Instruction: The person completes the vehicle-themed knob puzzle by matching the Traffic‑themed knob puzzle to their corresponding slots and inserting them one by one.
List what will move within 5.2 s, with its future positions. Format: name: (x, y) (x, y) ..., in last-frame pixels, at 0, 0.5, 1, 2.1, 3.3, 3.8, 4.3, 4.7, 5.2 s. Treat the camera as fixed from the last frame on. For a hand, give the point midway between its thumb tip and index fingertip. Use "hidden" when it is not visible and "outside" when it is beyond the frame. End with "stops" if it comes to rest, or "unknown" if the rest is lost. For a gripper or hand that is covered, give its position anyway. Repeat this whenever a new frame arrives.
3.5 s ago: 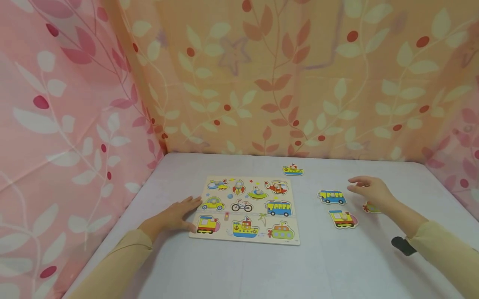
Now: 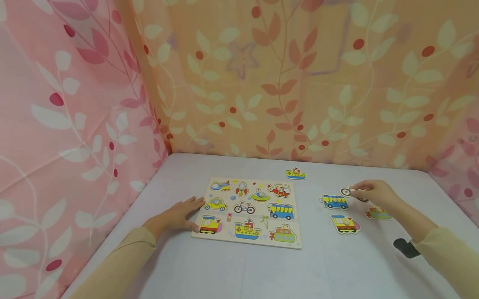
bicycle puzzle piece: (354, 194) (346, 197) (335, 200) (309, 203) (275, 205) (261, 207) (250, 208) (245, 207) (244, 207)
right hand: (351, 192) (342, 196) (332, 198) (304, 203) (270, 204) (258, 205) (246, 207) stops

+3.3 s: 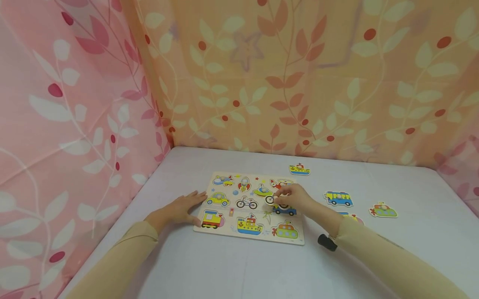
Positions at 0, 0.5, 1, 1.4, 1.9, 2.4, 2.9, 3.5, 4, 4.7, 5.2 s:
bicycle puzzle piece: (278, 201) (264, 203) (253, 203) (247, 203) stops
right hand: (273, 201) (260, 202) (248, 202) (243, 203) (247, 201) (278, 193) (316, 190) (335, 193) (338, 198) (339, 199) (334, 196)

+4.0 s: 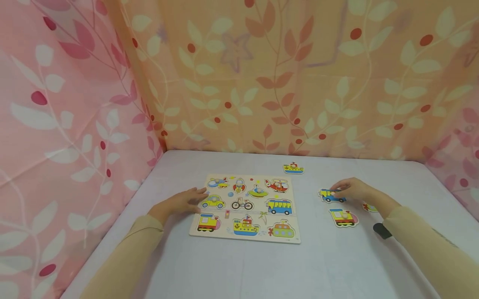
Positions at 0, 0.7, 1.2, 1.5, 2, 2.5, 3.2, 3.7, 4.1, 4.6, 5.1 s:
blue bus puzzle piece: (332, 195) (332, 195) (328, 194) (320, 195) (304, 199) (290, 204) (279, 207) stops
right hand: (332, 195) (333, 196) (328, 193) (319, 195) (302, 200) (288, 204) (278, 207) (293, 199) (316, 201) (340, 212) (345, 218)

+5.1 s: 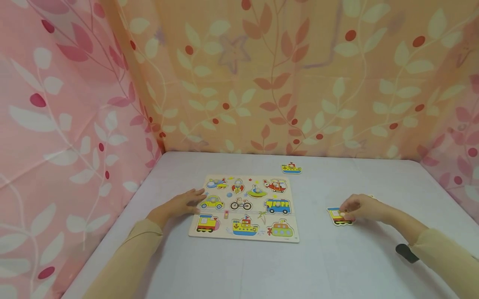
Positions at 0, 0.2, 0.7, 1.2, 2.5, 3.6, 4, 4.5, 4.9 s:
red and yellow train puzzle piece: (341, 216) (341, 217) (336, 214) (316, 212) (268, 214) (232, 221) (220, 224) (210, 223) (207, 223)
right hand: (343, 217) (343, 217) (337, 215) (315, 213) (266, 216) (228, 223) (217, 226) (208, 226) (204, 226)

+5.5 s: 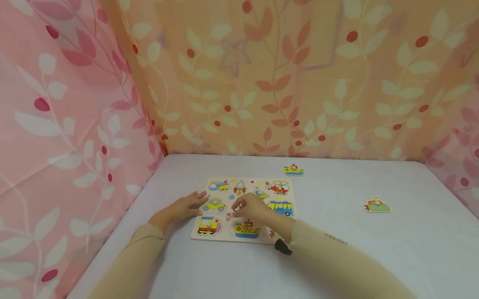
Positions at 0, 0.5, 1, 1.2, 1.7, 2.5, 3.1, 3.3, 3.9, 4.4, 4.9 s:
yellow and blue ship puzzle piece: (293, 170) (293, 170) (293, 170) (293, 170) (294, 170) (296, 175) (296, 180) (294, 183) (290, 194) (281, 205) (271, 210)
right hand: (230, 214) (267, 195) (289, 179) (294, 174) (294, 169) (299, 173) (297, 178) (295, 182) (291, 192) (281, 204) (269, 210)

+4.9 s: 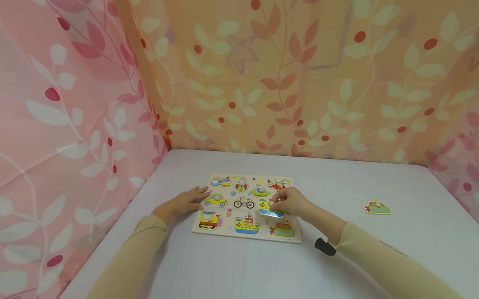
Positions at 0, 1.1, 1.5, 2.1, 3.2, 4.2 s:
yellow and blue ship puzzle piece: (272, 208) (249, 224) stops
right hand: (270, 207) (247, 223) (244, 225) (256, 220) (295, 211) (329, 209)

